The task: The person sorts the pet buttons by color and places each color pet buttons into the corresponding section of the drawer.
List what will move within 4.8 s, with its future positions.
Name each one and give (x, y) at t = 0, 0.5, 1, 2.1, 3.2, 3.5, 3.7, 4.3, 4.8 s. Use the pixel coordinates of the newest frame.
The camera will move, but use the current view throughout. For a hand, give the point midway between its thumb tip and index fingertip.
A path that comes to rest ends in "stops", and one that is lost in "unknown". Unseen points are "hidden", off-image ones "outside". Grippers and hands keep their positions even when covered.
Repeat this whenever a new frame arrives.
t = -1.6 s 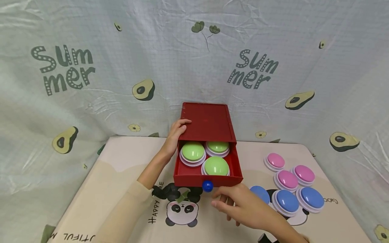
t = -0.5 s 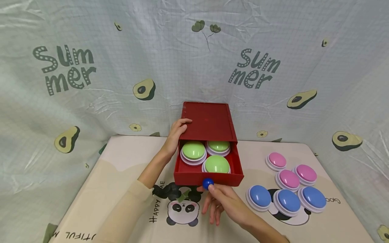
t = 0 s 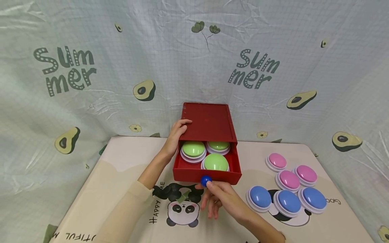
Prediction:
red drawer with blue knob: (207, 166) (207, 164) (208, 163) (207, 156) (207, 151) (207, 150) stops
right hand: (198, 186) (198, 184) (201, 183) (199, 168) (200, 159) (200, 157) (200, 156) (200, 154) (205, 165)

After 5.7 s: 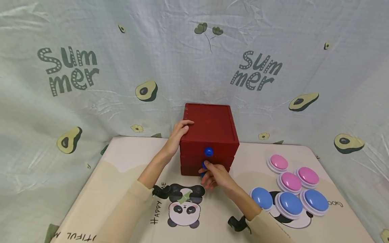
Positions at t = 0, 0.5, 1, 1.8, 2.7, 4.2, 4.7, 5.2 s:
red drawer with blue knob: (207, 162) (207, 165) (208, 168) (207, 176) (206, 180) stops
right hand: (199, 168) (199, 175) (200, 183) (200, 198) (199, 206) (199, 210) (220, 222) (256, 182)

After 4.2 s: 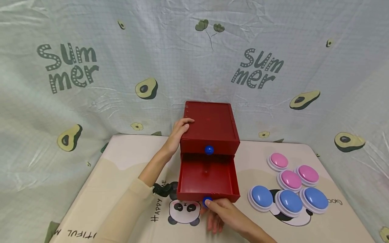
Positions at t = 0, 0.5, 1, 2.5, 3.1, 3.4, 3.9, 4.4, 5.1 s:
pink pet button: (278, 161) (278, 161) (278, 161) (277, 160) (277, 160) (279, 158) (278, 153) (272, 154) (258, 162)
right hand: (200, 208) (220, 220) (257, 180) (271, 159) (270, 160) (271, 157) (269, 153) (262, 153) (248, 162)

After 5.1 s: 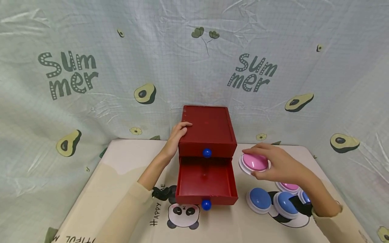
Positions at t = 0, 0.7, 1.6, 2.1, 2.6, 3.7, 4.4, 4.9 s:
pink pet button: (254, 163) (232, 172) (203, 179) (196, 178) (195, 178) (194, 175) (195, 168) (193, 165)
right hand: (245, 164) (223, 174) (195, 180) (189, 180) (189, 180) (195, 174) (199, 176) (199, 175)

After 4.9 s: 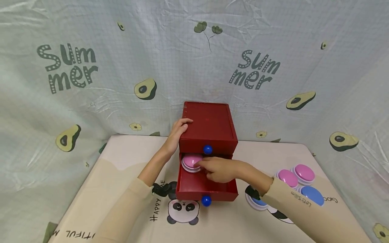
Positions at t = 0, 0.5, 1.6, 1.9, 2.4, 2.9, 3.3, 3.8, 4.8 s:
pink pet button: (304, 173) (304, 173) (304, 173) (304, 173) (304, 173) (304, 173) (305, 172) (303, 162) (276, 154)
right hand: (198, 173) (202, 171) (280, 152) (293, 158) (300, 169) (298, 172) (299, 171) (296, 162) (268, 153)

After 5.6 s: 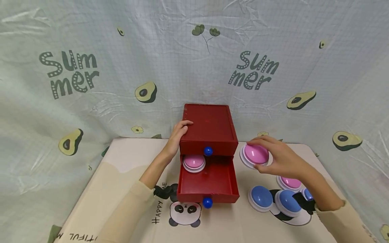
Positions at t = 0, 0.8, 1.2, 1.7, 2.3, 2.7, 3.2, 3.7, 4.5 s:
pink pet button: (255, 155) (241, 164) (231, 167) (220, 172) (216, 176) (215, 176) (215, 176) (216, 167) (216, 164)
right hand: (249, 156) (234, 166) (223, 170) (213, 174) (209, 177) (209, 177) (211, 176) (216, 172) (212, 168)

